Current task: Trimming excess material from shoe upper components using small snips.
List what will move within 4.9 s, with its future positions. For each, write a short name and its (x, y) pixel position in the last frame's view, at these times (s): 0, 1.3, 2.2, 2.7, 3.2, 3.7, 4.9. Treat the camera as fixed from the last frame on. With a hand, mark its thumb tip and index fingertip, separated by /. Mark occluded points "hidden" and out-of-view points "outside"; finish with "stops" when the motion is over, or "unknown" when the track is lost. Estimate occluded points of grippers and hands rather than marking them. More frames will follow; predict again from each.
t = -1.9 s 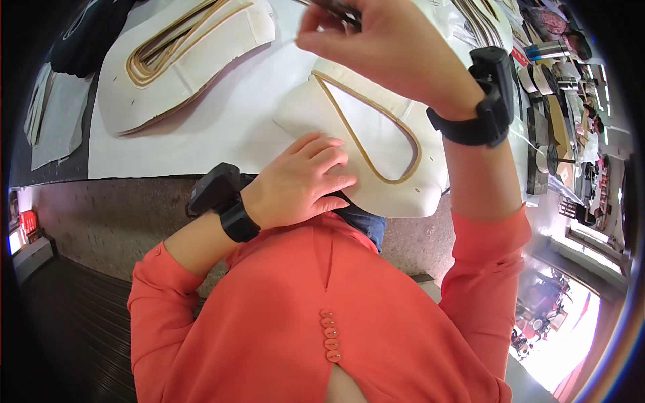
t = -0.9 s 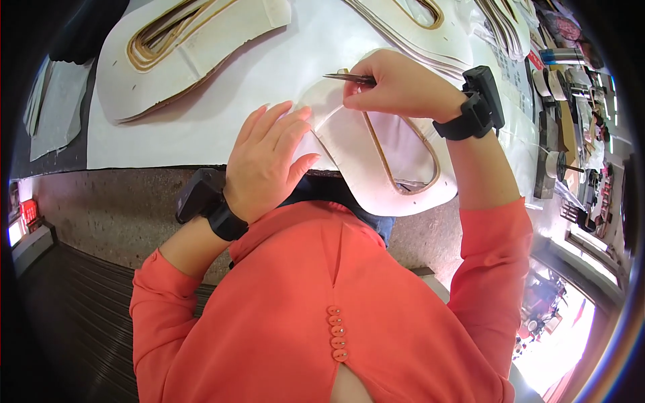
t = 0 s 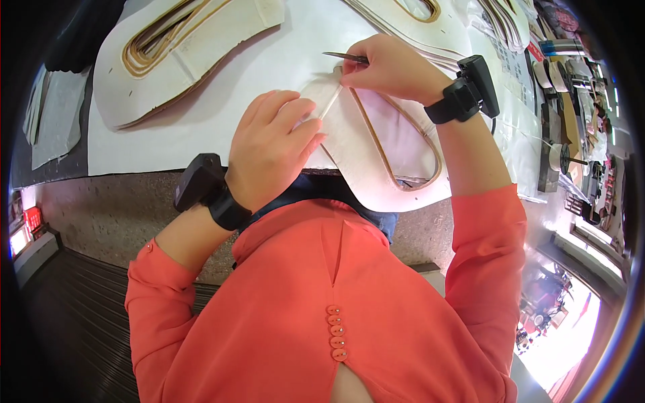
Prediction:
small metal thread snips: (351, 57) (415, 132) (367, 160) (353, 163) (368, 157) (415, 138) (423, 140)
cream shoe upper with tan edging: (359, 144) (363, 150) (361, 144) (362, 137) (355, 131) (367, 139) (363, 127)
thin white tape strip: (331, 103) (386, 101) (473, 162) (478, 164) (470, 169) (490, 162) (497, 163)
left hand: (310, 138)/(317, 119) (321, 115)/(335, 105) (317, 113)/(345, 95) (330, 93)/(350, 85) (297, 128)/(316, 108) (345, 161)/(361, 142) (359, 167)/(384, 157)
right hand: (345, 79)/(357, 74) (417, 128)/(401, 102) (368, 162)/(371, 145) (348, 180)/(366, 148) (384, 163)/(375, 146) (402, 150)/(405, 154) (414, 150)/(417, 152)

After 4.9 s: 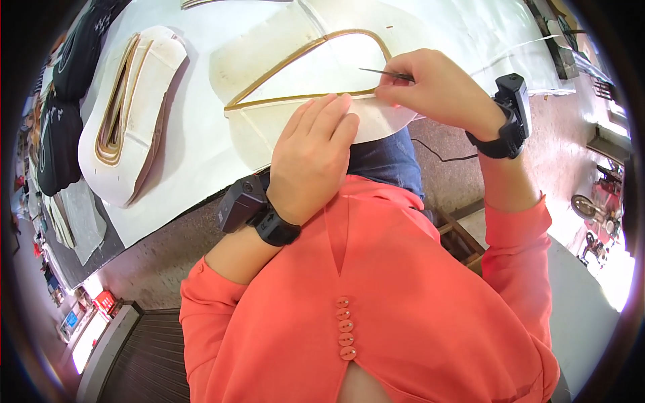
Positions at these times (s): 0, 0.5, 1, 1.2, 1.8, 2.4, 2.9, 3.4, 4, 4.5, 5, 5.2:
small metal thread snips: (391, 75) (391, 73) (399, 67) (394, 67) (399, 57) (386, 73) (390, 65) (379, 76) (384, 75) (388, 63) (384, 51) (384, 52)
cream shoe upper with tan edging: (317, 96) (319, 96) (319, 95) (317, 95) (315, 94) (308, 89) (307, 93) (304, 98) stops
thin white tape strip: (489, 61) (492, 65) (495, 62) (495, 62) (491, 53) (501, 63) (490, 53) (499, 52) (486, 61) (487, 56) (535, 39) (539, 37)
left hand: (336, 136)/(353, 115) (348, 133)/(368, 117) (362, 134)/(367, 120) (360, 135)/(368, 121) (374, 123)/(384, 110) (355, 128)/(373, 113) (367, 133)/(381, 117) (347, 141)/(365, 127) (357, 140)/(371, 124) (364, 132)/(378, 117) (365, 127)/(379, 115) (363, 126)/(377, 114)
right hand: (385, 91)/(395, 91) (386, 89)/(398, 89) (393, 86)/(399, 84) (392, 87)/(399, 85) (399, 80)/(406, 72) (387, 97)/(398, 91) (390, 90)/(398, 81) (382, 98)/(387, 92) (386, 95)/(396, 88) (390, 82)/(397, 73) (387, 74)/(399, 63) (388, 74)/(400, 63)

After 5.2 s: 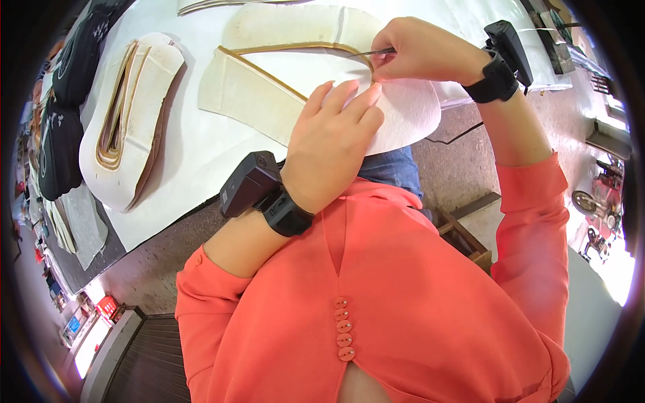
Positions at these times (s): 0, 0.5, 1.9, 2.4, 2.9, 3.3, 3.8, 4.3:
small metal thread snips: (376, 52) (357, 92) (329, 92) (321, 96) (315, 94) (317, 83) (307, 84) (316, 92)
cream shoe upper with tan edging: (297, 101) (282, 112) (251, 117) (241, 113) (237, 114) (238, 112) (235, 113) (229, 113)
thin white tape strip: (530, 30) (489, 62) (499, 39) (487, 50) (485, 41) (492, 36) (490, 29) (481, 37)
left hand: (357, 127)/(371, 114) (297, 168)/(301, 143) (313, 156)/(322, 139) (303, 160)/(312, 145) (299, 164)/(310, 146) (305, 157)/(316, 139) (304, 158)/(315, 140) (302, 162)/(313, 145)
right hand: (381, 74)/(393, 63) (360, 106)/(368, 97) (331, 108)/(344, 96) (322, 114)/(333, 112) (321, 107)/(330, 98) (326, 98)/(333, 88) (315, 105)/(320, 92) (320, 115)/(331, 104)

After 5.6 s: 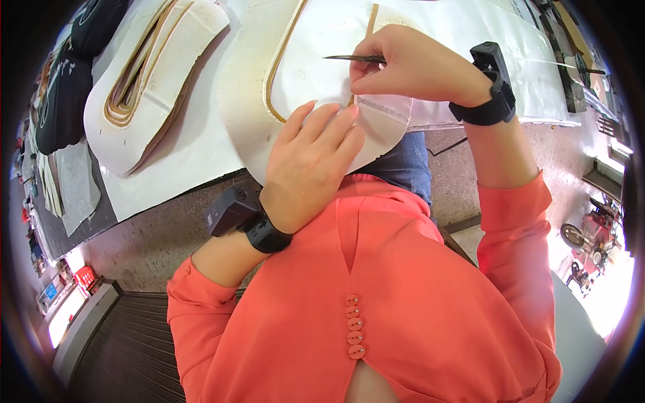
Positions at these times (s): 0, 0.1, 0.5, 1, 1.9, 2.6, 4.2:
small metal thread snips: (360, 58) (366, 52) (360, 74) (361, 53) (394, 34) (384, 60) (398, 35)
thin white tape strip: (529, 61) (530, 61) (522, 70) (536, 58) (541, 55) (533, 65) (486, 57)
left hand: (340, 144)/(354, 126) (344, 143)/(356, 125) (344, 147)/(352, 130) (344, 146)/(351, 131) (354, 123)/(359, 115) (351, 132)/(358, 122) (372, 91)/(383, 78)
right hand: (363, 82)/(367, 73) (366, 80)/(372, 74) (363, 98)/(370, 94) (361, 86)/(372, 81) (386, 58)/(394, 56) (383, 83)/(391, 79) (391, 56)/(402, 53)

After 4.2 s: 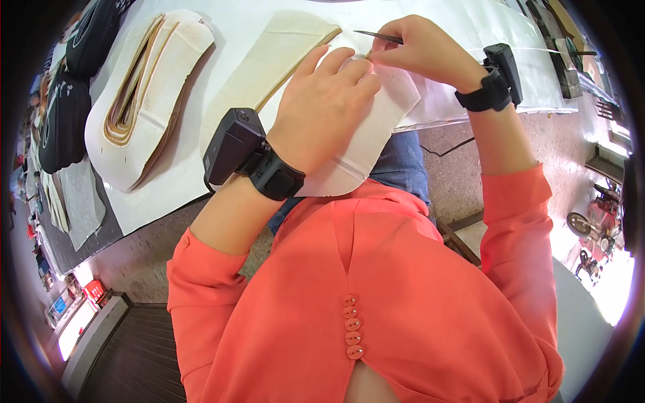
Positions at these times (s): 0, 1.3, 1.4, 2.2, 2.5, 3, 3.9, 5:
small metal thread snips: (382, 36) (413, 78) (413, 79) (376, 113) (362, 107) (362, 96) (374, 98) (429, 89)
cream shoe upper with tan edging: (264, 99) (280, 92) (279, 92) (323, 129) (301, 116) (195, 79) (132, 69) (154, 112)
thin white tape strip: (474, 50) (486, 56) (495, 57) stops
left hand: (359, 96)/(369, 82) (351, 89)/(373, 67) (353, 89)/(372, 67) (284, 84)/(282, 60) (218, 155)/(201, 184) (97, 88)/(97, 77) (224, 11)/(218, 6) (274, 6)/outside
right hand: (376, 59)/(388, 55) (410, 86)/(432, 91) (408, 82)/(431, 87) (369, 134)/(369, 111) (364, 133)/(359, 108) (346, 115)/(345, 91) (353, 108)/(353, 103) (401, 82)/(406, 101)

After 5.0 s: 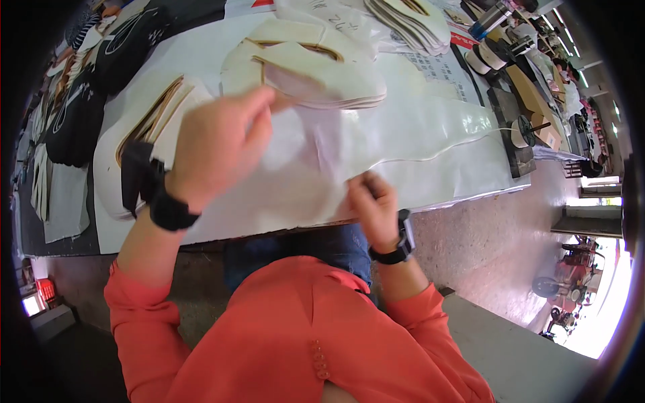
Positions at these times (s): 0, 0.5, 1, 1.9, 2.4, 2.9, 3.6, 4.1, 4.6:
small metal thread snips: (369, 187) (415, 146) (381, 122) (279, 135) (268, 144) (283, 125) (290, 135) (314, 194) (299, 207)
cream shoe upper with tan edging: (297, 71) (282, 175) (283, 193) (290, 197) stops
thin white tape strip: (438, 153) (392, 156) (453, 122) (268, 173) (256, 176) (265, 166) (281, 148) (397, 174) (390, 183)
left hand: (258, 115)/(265, 103) (263, 230)/(271, 206) (265, 235)/(262, 205) (246, 207)/(244, 179) (250, 207)/(245, 179) (249, 205)/(252, 185) (263, 183)/(270, 169) (264, 178)/(272, 165) (262, 175)/(269, 166)
right hand: (346, 181)/(349, 196) (402, 156)/(405, 146) (384, 124)/(385, 120) (274, 160)/(286, 158) (267, 169)/(276, 165) (278, 151)/(286, 148) (290, 149)/(290, 138) (320, 193)/(302, 176) (305, 207)/(297, 196)

